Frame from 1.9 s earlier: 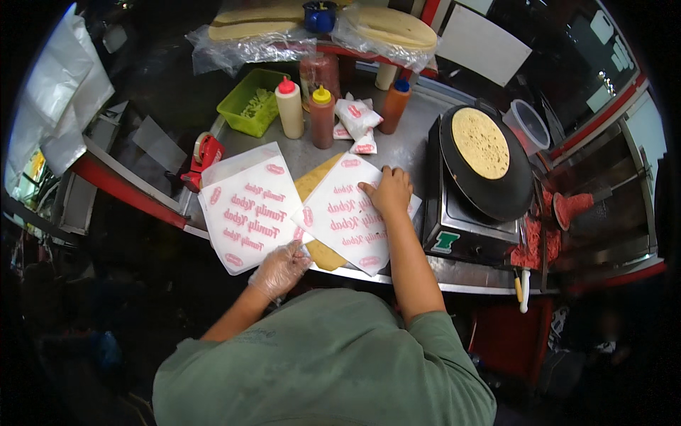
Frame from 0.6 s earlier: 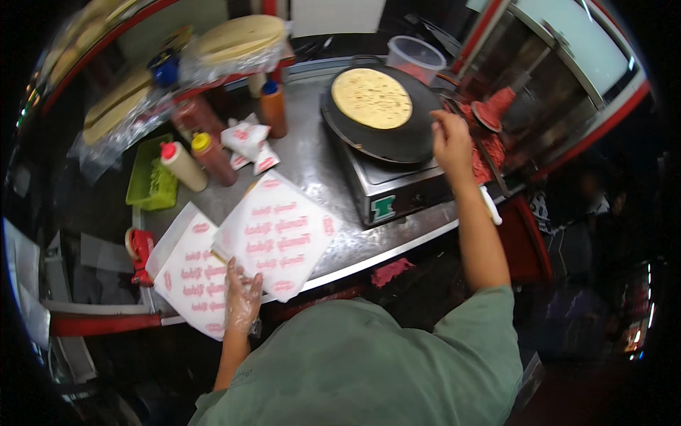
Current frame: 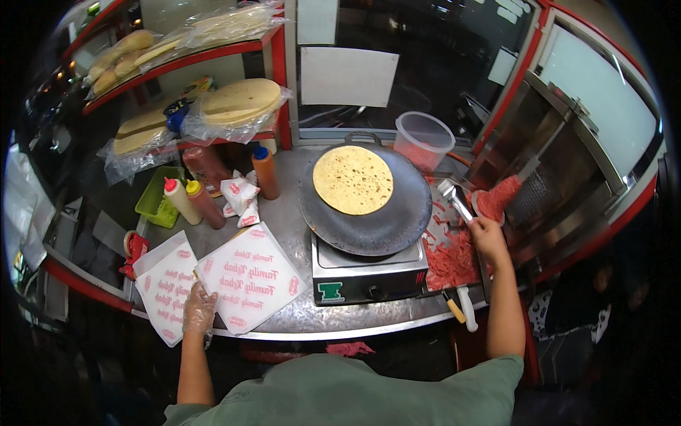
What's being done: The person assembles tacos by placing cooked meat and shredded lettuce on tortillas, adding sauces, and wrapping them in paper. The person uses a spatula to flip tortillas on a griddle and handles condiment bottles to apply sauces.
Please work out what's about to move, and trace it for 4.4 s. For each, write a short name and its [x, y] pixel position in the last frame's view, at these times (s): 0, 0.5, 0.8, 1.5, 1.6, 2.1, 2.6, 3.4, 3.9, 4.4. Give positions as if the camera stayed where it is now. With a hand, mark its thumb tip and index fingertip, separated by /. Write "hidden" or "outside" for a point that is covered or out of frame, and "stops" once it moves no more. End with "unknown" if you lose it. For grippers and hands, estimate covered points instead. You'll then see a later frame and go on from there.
large toasted tortilla: [352, 180] [290, 216] [260, 279] [248, 274] stops
metal tongs: [460, 204] [318, 225] [297, 292] [277, 291] [279, 293] [273, 298] [281, 297] [266, 304] [272, 300] [265, 299]
small pale tortilla: hidden hidden hidden hidden hidden [187, 41] [190, 23] [173, 19] [161, 18] [355, 167]
small pale tortilla: hidden hidden hidden hidden hidden hidden [192, 23] [175, 19] [163, 17] [354, 167]
left hand: [213, 295]/[197, 281] [230, 287]/[228, 277] [240, 284]/[228, 269] [175, 41]/[175, 41] [183, 42]/[179, 42] [176, 45]/[180, 37] [174, 24]/[172, 21] [154, 11]/[151, 12] [148, 6]/[144, 3] [341, 103]/[341, 94]
right hand: [468, 221]/[467, 226] [343, 249]/[346, 262] [309, 314]/[309, 318] [285, 318]/[294, 306] [287, 320]/[296, 307] [285, 323]/[294, 311] [289, 322]/[299, 312] [280, 330]/[289, 316] stops

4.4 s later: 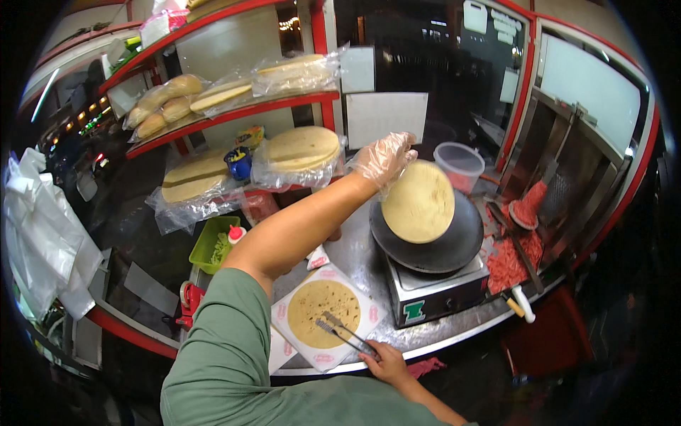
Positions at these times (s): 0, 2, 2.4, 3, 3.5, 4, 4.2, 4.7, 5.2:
metal tongs: [345, 333] [510, 210] [481, 232] [532, 239] [468, 289] [462, 293] [461, 290] [398, 303] [360, 323]
small pale tortilla: [418, 201] [465, 226] stops
small pale tortilla: [418, 201] [420, 239] stops
handful of shredded lettuce: hidden hidden hidden [223, 246] [232, 250] [213, 253] [219, 244] [294, 287] [323, 317]
left hand: [413, 146]/[408, 139] [414, 250]/[409, 239] [401, 245]/[389, 239] [232, 268]/[225, 269] [237, 248]/[238, 244] [212, 268]/[211, 264] [223, 244]/[218, 238] [298, 283]/[294, 279] [306, 314]/[301, 304]
right hand: [361, 357]/[368, 343] [511, 218]/[514, 220] [490, 250]/[493, 237] [534, 263]/[534, 260] [473, 325]/[473, 317] [462, 327]/[458, 320] [466, 322]/[459, 314] [414, 327]/[398, 323] [374, 344]/[380, 327]

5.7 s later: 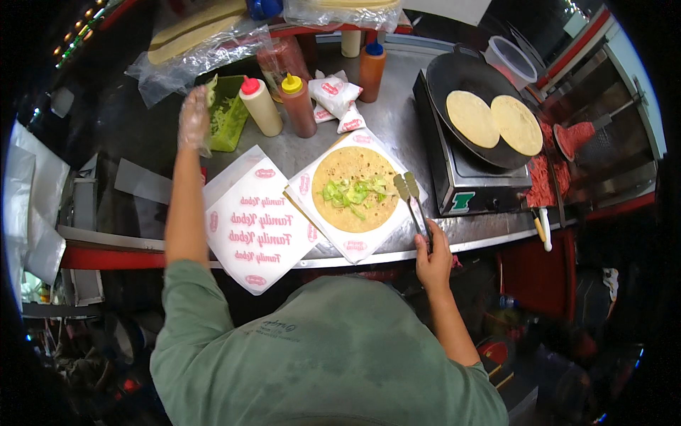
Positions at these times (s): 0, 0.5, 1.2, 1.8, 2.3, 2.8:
metal tongs: [414, 207] [427, 203] [524, 124] [492, 103] [540, 100] [392, 212]
portion of red meat strips: hidden hidden [511, 108] [499, 99] [520, 85] [354, 208]
left hand: [208, 92]/[212, 93] [229, 116]/[220, 108] [443, 270]/[441, 263] [441, 270]/[436, 265] [293, 256]/[293, 252] [352, 227]/[327, 177]
right hand: [417, 236]/[428, 220] [435, 238]/[451, 218] [513, 131]/[514, 127] [494, 109]/[490, 118] [550, 117]/[546, 124] [414, 227]/[410, 206]

